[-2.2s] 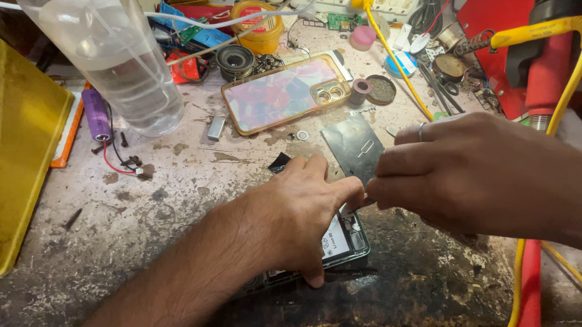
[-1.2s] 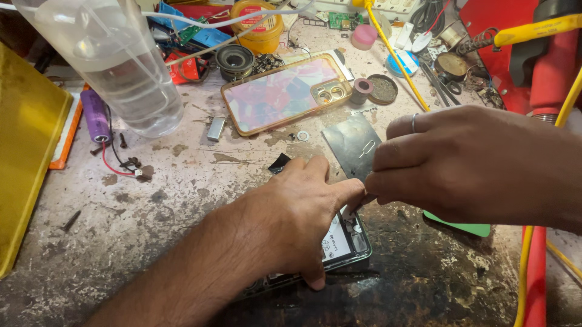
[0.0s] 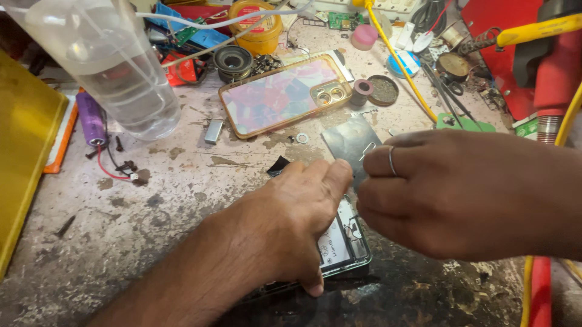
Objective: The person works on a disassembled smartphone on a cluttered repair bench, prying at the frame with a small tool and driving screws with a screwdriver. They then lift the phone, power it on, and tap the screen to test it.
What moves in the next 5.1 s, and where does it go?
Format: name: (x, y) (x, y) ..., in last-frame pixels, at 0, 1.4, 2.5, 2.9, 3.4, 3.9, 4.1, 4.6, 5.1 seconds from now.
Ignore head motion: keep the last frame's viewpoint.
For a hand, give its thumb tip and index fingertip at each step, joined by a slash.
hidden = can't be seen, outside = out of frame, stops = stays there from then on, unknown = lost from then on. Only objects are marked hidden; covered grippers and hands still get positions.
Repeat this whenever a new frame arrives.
left hand: (315, 292)/(342, 171) (315, 294)/(352, 206) (316, 291)/(328, 176) (312, 294)/(328, 175) (313, 285)/(347, 179) (306, 292)/(369, 206) (307, 291)/(366, 208) (308, 291)/(371, 206) (306, 292)/(378, 206)
right hand: (399, 226)/(379, 202) (394, 222)/(374, 199) (393, 233)/(391, 216) (396, 227)/(395, 209) (392, 218)/(386, 204) (398, 225)/(362, 211) (396, 230)/(369, 214) (395, 230)/(371, 215) (400, 229)/(366, 211)

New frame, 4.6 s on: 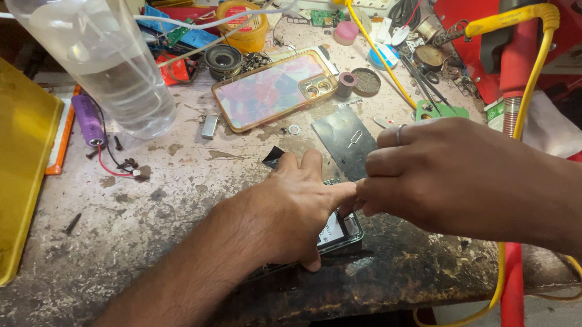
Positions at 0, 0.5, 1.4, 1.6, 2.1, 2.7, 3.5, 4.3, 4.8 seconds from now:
slim precision screwdriver with orange trim: hidden hidden hidden hidden (397, 88) (386, 93) (391, 105) (357, 140) (355, 143)
left hand: (307, 277)/(362, 193) (305, 278)/(369, 193) (306, 265)/(317, 159) (313, 188)/(301, 155) (310, 160)/(310, 149) (308, 143)/(298, 146) (333, 150)/(320, 141) (301, 188)/(316, 184) (304, 186)/(318, 179)
right hand: (385, 213)/(363, 200) (390, 211)/(358, 197) (383, 212)/(383, 199) (375, 168)/(363, 153) (401, 76)/(398, 77) (379, 92)/(402, 54) (377, 112)/(413, 55) (339, 154)/(354, 91) (342, 158)/(354, 107)

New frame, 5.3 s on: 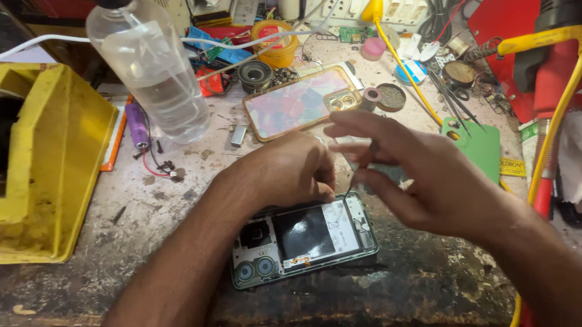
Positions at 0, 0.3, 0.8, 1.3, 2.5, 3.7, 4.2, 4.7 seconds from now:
slim precision screwdriver with orange trim: (366, 162) (371, 162) (367, 172) (367, 171) hidden (413, 113) (409, 124) (397, 150)
left hand: (326, 200)/(326, 191) (325, 200)/(329, 193) (327, 200)/(329, 193) (324, 200)/(328, 193) (328, 205)/(331, 197) (351, 162)/(343, 159) (349, 160)/(345, 153) (344, 182)/(341, 176)
right hand: (356, 181)/(344, 126) (360, 182)/(357, 124) (352, 189)/(350, 128) (355, 185)/(354, 135) (393, 191)/(382, 180) (411, 120)/(411, 111) (404, 132)/(430, 78) (377, 160)/(398, 98)

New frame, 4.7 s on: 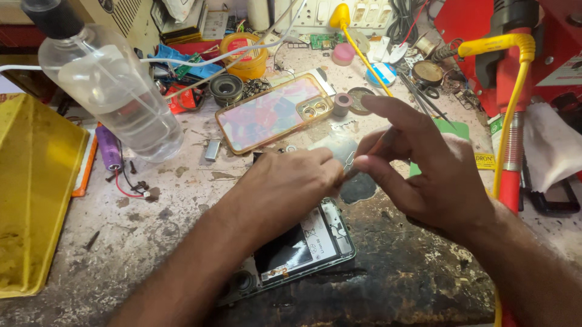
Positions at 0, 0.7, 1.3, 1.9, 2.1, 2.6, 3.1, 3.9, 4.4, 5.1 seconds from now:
slim precision screwdriver with orange trim: (373, 153) (360, 166) (364, 161) (361, 161) (361, 161) (344, 196) (353, 184) hidden hidden (377, 120)
left hand: (327, 187)/(325, 181) (321, 205)/(331, 207) (322, 213)/(332, 208) (323, 213)/(332, 207) (323, 215)/(332, 207) (330, 204)/(334, 193) (335, 189)/(333, 180) (334, 189)/(334, 179) (345, 195)/(347, 184) (332, 150)/(318, 130)
right hand: (356, 163)/(369, 102) (349, 183)/(351, 130) (362, 167)/(361, 101) (358, 172)/(349, 113) (360, 171)/(351, 113) (350, 203)/(342, 177) (350, 201)/(338, 138) (351, 214)/(347, 189) (372, 208)/(369, 197) (377, 122)/(383, 104)

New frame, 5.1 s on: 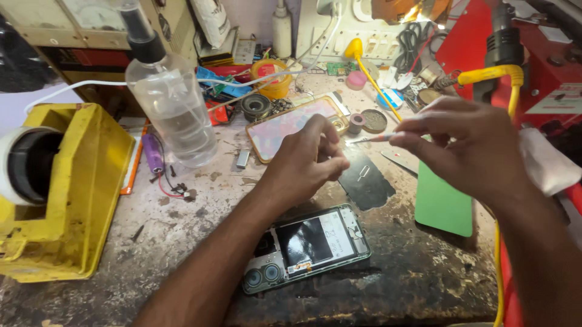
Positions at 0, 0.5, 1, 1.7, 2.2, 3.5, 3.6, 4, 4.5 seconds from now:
slim precision screwdriver with orange trim: (387, 138) (386, 149) (394, 142) (398, 146) (404, 136) (372, 176) (373, 177) (361, 195) (365, 196)
left hand: (344, 164)/(331, 146) (346, 144)/(339, 130) (351, 145)/(342, 128) (347, 153)/(342, 129) (344, 149)/(335, 128) (336, 206)/(347, 181) (336, 206)/(348, 183) (337, 210)/(345, 173) (339, 223)/(360, 180)
right hand: (387, 139)/(393, 124) (396, 154)/(398, 140) (405, 148)/(407, 132) (406, 150)/(410, 135) (416, 134)/(437, 120) (351, 199)/(368, 142) (352, 200)/(369, 145) (358, 207)/(353, 165) (367, 209)/(355, 160)

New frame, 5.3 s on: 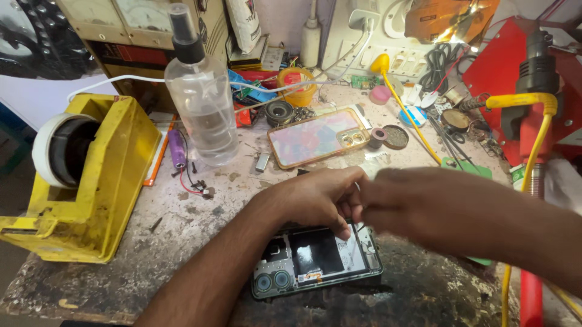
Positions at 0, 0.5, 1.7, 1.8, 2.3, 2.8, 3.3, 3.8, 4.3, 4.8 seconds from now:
slim precision screwdriver with orange trim: hidden hidden (411, 143) (413, 151) (418, 153) (411, 161) (393, 185) (374, 242) (373, 242) (368, 242)
left hand: (346, 239)/(367, 193) (343, 241)/(361, 198) (351, 188)/(350, 181) (347, 172)/(342, 166) (360, 180)/(347, 141) (362, 190)/(354, 142) (355, 205)/(359, 166) (323, 257)/(338, 250) (337, 265)/(347, 253) (353, 265)/(381, 219)
right hand: (396, 227)/(365, 214) (391, 231)/(392, 220) (409, 151)/(414, 143) (408, 156)/(412, 148) (421, 151)/(449, 115) (412, 160)/(436, 125) (385, 199)/(399, 147) (372, 254)/(362, 207) (368, 251)/(358, 203) (370, 265)/(360, 225)

